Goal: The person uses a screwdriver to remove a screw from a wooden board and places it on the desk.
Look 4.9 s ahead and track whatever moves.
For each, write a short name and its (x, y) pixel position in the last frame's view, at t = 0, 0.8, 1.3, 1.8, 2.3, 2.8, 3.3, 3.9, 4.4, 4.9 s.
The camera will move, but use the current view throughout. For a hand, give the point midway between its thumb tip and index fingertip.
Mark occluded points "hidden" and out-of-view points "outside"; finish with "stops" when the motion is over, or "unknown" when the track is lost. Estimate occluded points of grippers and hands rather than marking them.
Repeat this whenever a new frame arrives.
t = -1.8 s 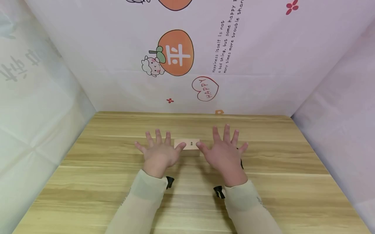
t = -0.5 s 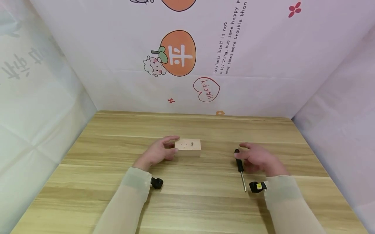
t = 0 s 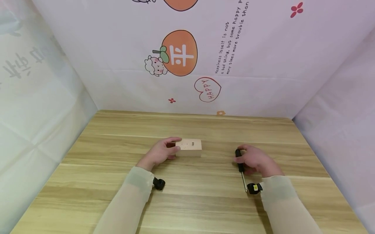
black-handled screwdriver: (241, 166) (241, 152) (239, 122) (216, 119) (200, 126) (199, 127) (198, 129) (193, 130) stops
right hand: (239, 155) (245, 139) (248, 111) (225, 109) (207, 117) (204, 119) (202, 120) (194, 124) stops

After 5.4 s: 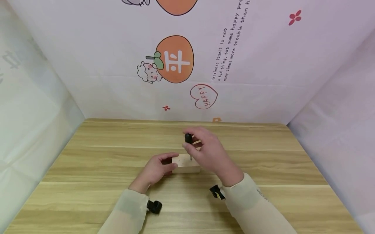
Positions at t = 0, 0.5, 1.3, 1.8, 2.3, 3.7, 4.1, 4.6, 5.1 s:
black-handled screwdriver: (189, 144) (191, 145) (191, 140) (191, 144) (191, 143) (201, 145) stops
small metal screw: (191, 159) (191, 159) (191, 159) (191, 158) (192, 159) (199, 161) stops
right hand: (187, 139) (188, 139) (186, 132) (187, 140) (187, 132) (197, 140) (192, 138) (197, 142) (199, 134)

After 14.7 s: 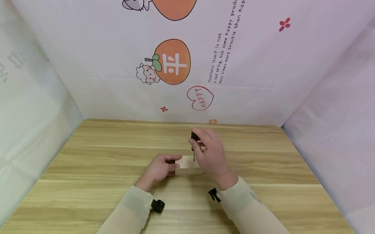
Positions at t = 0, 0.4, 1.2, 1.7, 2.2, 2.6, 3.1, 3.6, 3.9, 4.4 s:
right hand: (191, 134) (187, 139) (187, 141) (191, 138) (190, 143) (186, 143) (193, 136) (192, 139) stops

